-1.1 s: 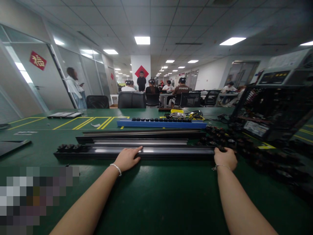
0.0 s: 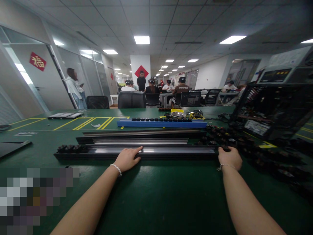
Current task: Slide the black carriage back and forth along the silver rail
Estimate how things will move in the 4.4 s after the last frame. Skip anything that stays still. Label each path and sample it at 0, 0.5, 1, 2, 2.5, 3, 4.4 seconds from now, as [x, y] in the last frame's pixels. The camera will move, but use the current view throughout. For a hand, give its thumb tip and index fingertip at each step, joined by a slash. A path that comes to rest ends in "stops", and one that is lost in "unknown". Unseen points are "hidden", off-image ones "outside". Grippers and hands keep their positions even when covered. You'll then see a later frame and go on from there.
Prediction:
black wheeled carriage: [226, 149] [227, 149] [241, 155] [230, 148] hidden hidden hidden
left hand: [140, 157]/[142, 147] [140, 158]/[142, 147] [140, 158]/[142, 147] [134, 148]/[135, 145] [96, 146]/[89, 144] [94, 147]/[87, 146] [94, 149]/[88, 149]
right hand: [219, 147]/[226, 148] [220, 148]/[228, 148] [231, 153]/[239, 154] [226, 148]/[224, 143] [206, 150]/[202, 145] stops

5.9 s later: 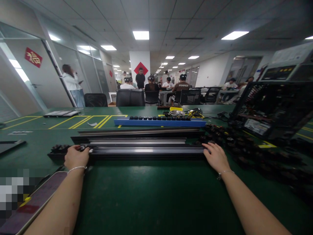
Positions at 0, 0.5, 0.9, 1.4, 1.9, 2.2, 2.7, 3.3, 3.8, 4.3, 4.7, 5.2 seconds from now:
black wheeled carriage: [81, 149] [81, 149] [84, 148] [85, 149] [87, 149] [88, 148] [90, 148] [92, 148] [94, 148] [97, 147] [99, 147] [102, 147]
left hand: [89, 146]/[80, 146] [89, 146]/[78, 147] [91, 146]/[81, 146] [92, 146]/[82, 146] [95, 146]/[85, 145] [97, 146]/[86, 145] [98, 146]/[89, 145] [99, 146]/[90, 145] [102, 146]/[93, 145] [105, 146]/[96, 144] [107, 146]/[98, 144] [109, 147]/[101, 143]

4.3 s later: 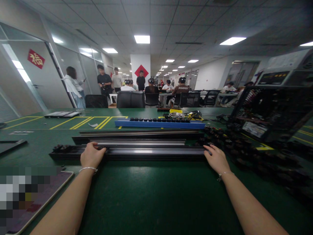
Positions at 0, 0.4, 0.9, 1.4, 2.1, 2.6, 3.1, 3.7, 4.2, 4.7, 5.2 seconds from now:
black wheeled carriage: [98, 148] [101, 147] [103, 148] [105, 147] [109, 147] [111, 147] [114, 147] [116, 148] [119, 148] [120, 148] [123, 149]
left hand: [106, 146]/[97, 145] [108, 147]/[99, 144] [110, 147]/[102, 144] [111, 147]/[104, 144] [114, 148]/[107, 144] [116, 148]/[110, 144] [119, 148]/[113, 143] [122, 148]/[115, 143] [123, 148]/[118, 146] [125, 149]/[119, 149] [128, 149]/[123, 149]

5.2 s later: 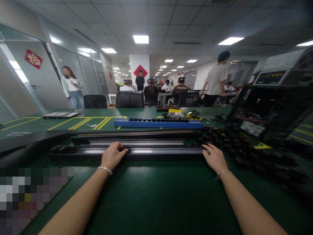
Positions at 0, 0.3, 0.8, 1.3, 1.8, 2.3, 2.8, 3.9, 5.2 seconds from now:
black wheeled carriage: [122, 149] [124, 149] [127, 149] [129, 149] [131, 149] [133, 150] [136, 149] [139, 150] [145, 150]
left hand: [127, 149]/[122, 149] [128, 150]/[123, 149] [130, 150]/[125, 149] [130, 150]/[126, 149] [132, 150]/[129, 150] [134, 150]/[132, 150] [135, 151]/[133, 149] [136, 152]/[135, 150] [138, 154]/[141, 152]
right hand: [204, 150]/[203, 146] [204, 150]/[203, 146] [205, 150]/[203, 146] [204, 150]/[202, 146] [204, 150]/[203, 146] [205, 150]/[203, 146] [205, 150]/[203, 146] [175, 158]/[172, 151] [158, 165]/[153, 153]

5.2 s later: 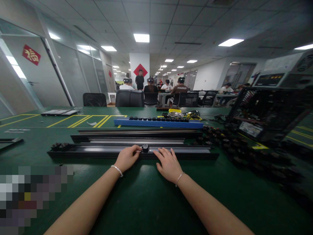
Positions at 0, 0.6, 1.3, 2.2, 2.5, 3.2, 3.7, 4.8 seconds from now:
black wheeled carriage: [145, 149] [147, 148] [149, 148] [152, 149] [154, 149] [158, 148] [160, 148] [162, 148]
left hand: [139, 153]/[141, 151] [140, 155]/[144, 151] [141, 158]/[145, 152] [141, 161]/[146, 153] [141, 161]/[147, 150] [139, 158]/[142, 148] stops
right hand: [158, 163]/[153, 152] [156, 163]/[151, 152] [156, 163]/[151, 152] [159, 161]/[154, 151] [160, 161]/[156, 152] [165, 160]/[160, 152] [167, 160]/[163, 152] [168, 158]/[164, 152]

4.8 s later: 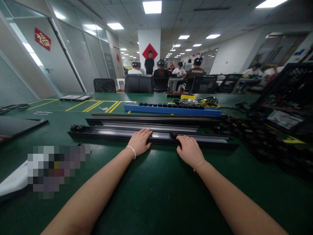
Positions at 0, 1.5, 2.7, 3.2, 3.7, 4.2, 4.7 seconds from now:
black wheeled carriage: [174, 135] [180, 136] [184, 136] [186, 136] [188, 136] [191, 136] [193, 136]
right hand: [180, 145]/[176, 139] [182, 142]/[181, 141] [181, 136]/[184, 134] [184, 136]/[185, 134] [186, 136]/[188, 134] [189, 136]/[190, 135] [190, 136]/[192, 136]

